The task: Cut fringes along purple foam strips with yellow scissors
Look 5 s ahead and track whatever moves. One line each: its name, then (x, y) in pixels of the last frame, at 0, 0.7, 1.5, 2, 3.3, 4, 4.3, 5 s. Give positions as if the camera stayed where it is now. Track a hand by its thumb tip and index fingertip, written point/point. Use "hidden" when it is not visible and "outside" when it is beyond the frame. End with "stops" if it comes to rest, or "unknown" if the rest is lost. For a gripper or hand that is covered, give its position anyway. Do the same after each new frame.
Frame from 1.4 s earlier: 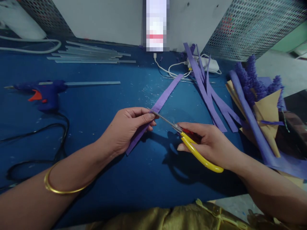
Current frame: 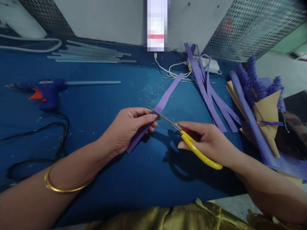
right hand: (177, 145)/(173, 131) (175, 147)/(172, 130) (176, 147)/(173, 131) (177, 147)/(173, 133) (176, 146)/(173, 129) (177, 147)/(174, 133) (177, 147)/(175, 138) (176, 147)/(173, 130)

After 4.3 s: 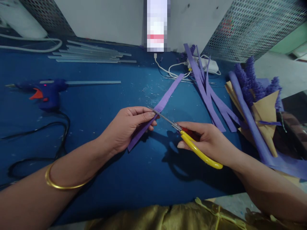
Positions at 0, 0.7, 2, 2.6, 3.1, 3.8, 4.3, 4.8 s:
right hand: (177, 146)/(174, 137) (175, 147)/(173, 130) (177, 146)/(173, 128) (177, 146)/(173, 128) (176, 146)/(173, 128) (175, 147)/(172, 130) (176, 146)/(172, 132) (176, 147)/(175, 140)

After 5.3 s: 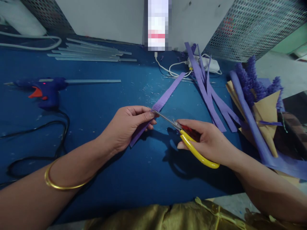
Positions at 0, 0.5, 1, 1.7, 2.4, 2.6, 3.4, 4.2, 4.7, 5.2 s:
right hand: (176, 145)/(173, 128) (176, 145)/(174, 128) (177, 146)/(174, 130) (176, 145)/(174, 133) (177, 145)/(179, 140) (177, 145)/(173, 132) (177, 145)/(173, 128) (176, 146)/(173, 128) (177, 147)/(181, 142) (175, 145)/(173, 128)

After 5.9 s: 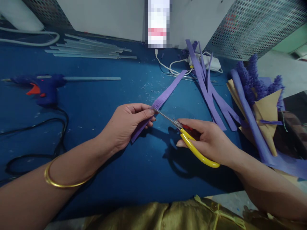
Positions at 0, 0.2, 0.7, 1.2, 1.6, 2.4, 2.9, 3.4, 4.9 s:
right hand: (176, 143)/(174, 127) (176, 143)/(173, 128) (176, 144)/(173, 127) (175, 144)/(173, 127) (177, 146)/(178, 140) (175, 143)/(173, 126) (175, 144)/(172, 127) (176, 144)/(173, 129) (175, 142)/(173, 123)

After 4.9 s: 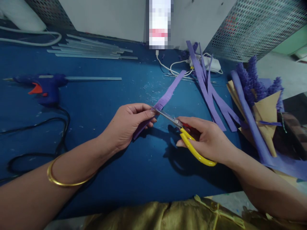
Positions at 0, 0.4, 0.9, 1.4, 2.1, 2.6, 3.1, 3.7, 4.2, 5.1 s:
right hand: (175, 142)/(173, 124) (175, 143)/(173, 128) (176, 144)/(174, 128) (177, 144)/(173, 127) (176, 143)/(173, 128) (175, 142)/(174, 125) (176, 144)/(174, 128) (175, 144)/(174, 130) (177, 144)/(174, 128) (176, 142)/(173, 127)

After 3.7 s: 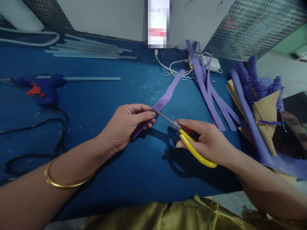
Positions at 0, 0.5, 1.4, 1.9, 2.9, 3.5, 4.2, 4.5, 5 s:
left hand: (161, 115)/(156, 115) (159, 111)/(157, 114) (160, 112)/(157, 114) (158, 110)/(155, 112) (159, 111)/(156, 114) (156, 110)/(155, 112) (158, 110)/(156, 111) (159, 110)/(155, 112) (159, 113)/(156, 114)

